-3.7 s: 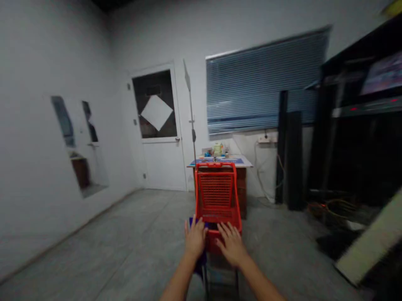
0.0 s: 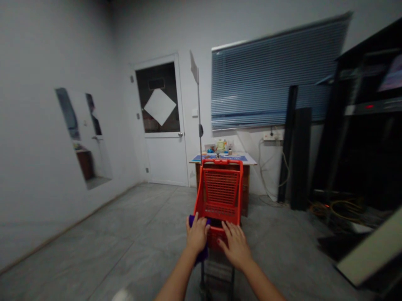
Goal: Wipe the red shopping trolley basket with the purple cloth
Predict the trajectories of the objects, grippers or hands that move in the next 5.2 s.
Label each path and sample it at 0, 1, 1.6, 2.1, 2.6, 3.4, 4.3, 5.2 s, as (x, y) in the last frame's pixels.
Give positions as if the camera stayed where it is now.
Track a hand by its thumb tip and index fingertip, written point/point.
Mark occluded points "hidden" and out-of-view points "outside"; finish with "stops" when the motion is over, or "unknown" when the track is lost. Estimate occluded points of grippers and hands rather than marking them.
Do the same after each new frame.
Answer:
red shopping trolley: (219, 201) (221, 203) (221, 204) (222, 204) (221, 204) (221, 205) (225, 204) (228, 203)
left hand: (206, 224)/(207, 219) (204, 225)/(206, 219) (207, 226)/(209, 220) (208, 228)/(210, 221) (212, 230)/(214, 223) (210, 227)/(211, 220) (203, 220)/(205, 218) (213, 226)/(214, 219)
right hand: (218, 239)/(222, 222) (216, 244)/(220, 225) (215, 243)/(221, 225) (216, 243)/(221, 225) (218, 242)/(221, 225) (214, 239)/(219, 223) (214, 235)/(218, 219) (218, 231)/(223, 217)

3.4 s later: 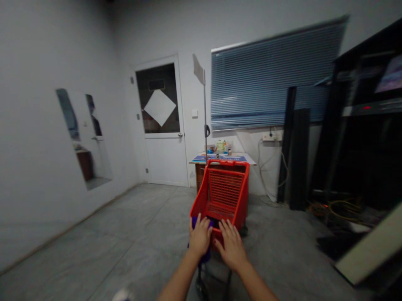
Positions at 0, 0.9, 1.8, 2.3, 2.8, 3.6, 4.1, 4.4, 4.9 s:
red shopping trolley: (220, 204) (224, 203) (227, 202) (227, 202) (228, 203) (231, 202) (237, 204) stops
purple cloth: (203, 251) (196, 246) (207, 249) (204, 247) (205, 249) (202, 247) (205, 247) (203, 244) (204, 243)
left hand: (209, 226)/(211, 219) (203, 220)/(205, 218) (213, 225)/(214, 219) (211, 222)/(212, 217) (211, 223)/(213, 217) (208, 223)/(211, 217) (213, 221)/(215, 217) (210, 217)/(212, 212) (211, 217)/(212, 212)
right hand: (214, 238)/(219, 222) (214, 234)/(218, 219) (218, 230)/(223, 217) (217, 229)/(222, 216) (217, 228)/(222, 215) (212, 228)/(218, 217) (220, 222)/(225, 209) stops

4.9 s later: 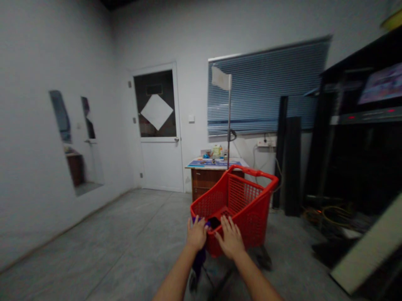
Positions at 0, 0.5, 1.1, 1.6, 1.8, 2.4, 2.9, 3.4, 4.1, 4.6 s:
red shopping trolley: (234, 211) (234, 211) (234, 210) (239, 215) (243, 218) (255, 223) (251, 222) stops
purple cloth: (199, 253) (203, 255) (202, 256) (194, 253) (201, 254) (208, 254) (207, 254) (212, 250) (209, 247) (210, 247)
left hand: (206, 225)/(207, 220) (208, 226)/(212, 223) (209, 228)/(212, 225) (201, 223)/(204, 222) (205, 224)/(207, 219) (212, 223)/(214, 221) (211, 224)/(213, 221) (216, 227)/(218, 216) stops
right hand: (216, 231)/(222, 217) (216, 231)/(222, 218) (221, 222)/(224, 214) (211, 226)/(215, 217) (211, 226)/(215, 217) (215, 230)/(219, 219) (217, 227)/(219, 219) (225, 226)/(225, 218) stops

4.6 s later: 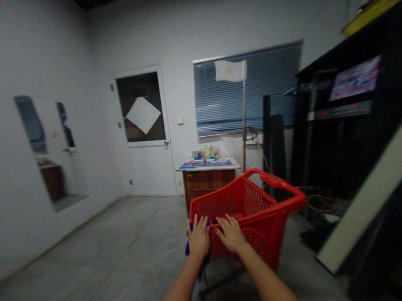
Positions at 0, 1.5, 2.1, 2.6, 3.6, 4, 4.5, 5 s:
red shopping trolley: (242, 219) (237, 219) (234, 219) (232, 219) (232, 219) (232, 219) (229, 219) (228, 220)
right hand: (215, 228)/(217, 218) (221, 224)/(224, 214) (215, 226)/(218, 215) (214, 226)/(216, 215) (214, 226)/(216, 216) (213, 226)/(216, 216) (219, 222)/(223, 212) (218, 225)/(221, 214)

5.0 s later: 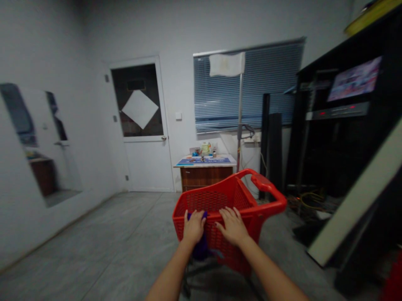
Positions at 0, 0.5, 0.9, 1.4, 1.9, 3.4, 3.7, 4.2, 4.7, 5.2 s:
red shopping trolley: (225, 216) (225, 215) (220, 215) (216, 216) (216, 216) (215, 215) stops
purple cloth: (200, 245) (208, 245) (203, 244) (207, 241) (211, 241) (202, 243) (206, 241) (202, 241) (203, 239) (208, 237)
left hand: (205, 217)/(207, 211) (210, 218)/(212, 212) (205, 217)/(206, 211) (208, 217)/(210, 209) (211, 216)/(213, 208) (207, 218)/(210, 208) (211, 217)/(214, 206) (208, 215)/(210, 206) (211, 214)/(213, 205) (215, 213)/(217, 204)
right hand: (216, 221)/(219, 210) (216, 222)/(218, 211) (215, 220)/(218, 208) (217, 220)/(220, 206) (218, 220)/(220, 207) (216, 220)/(219, 206) (214, 221)/(217, 206) (222, 216)/(228, 201) stops

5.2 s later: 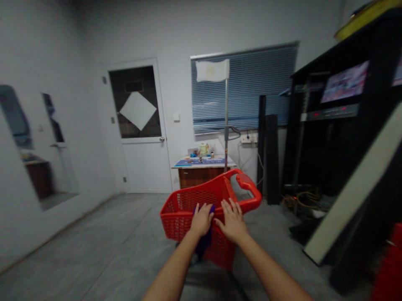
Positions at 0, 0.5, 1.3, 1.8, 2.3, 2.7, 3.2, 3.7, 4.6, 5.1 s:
red shopping trolley: (210, 214) (210, 214) (206, 214) (204, 213) (204, 213) (203, 213) (204, 213) (203, 213) (201, 211) (200, 211)
purple cloth: (205, 237) (206, 238) (215, 236) (212, 236) (210, 236) (210, 235) (202, 237) (208, 237) stops
right hand: (215, 218)/(221, 202) (214, 218)/(221, 202) (220, 213)/(227, 199) (215, 214)/(222, 200) (214, 214)/(221, 200) (213, 214)/(220, 200) (220, 212)/(224, 198) (217, 213)/(222, 198) (215, 213)/(218, 198) (220, 210)/(225, 196)

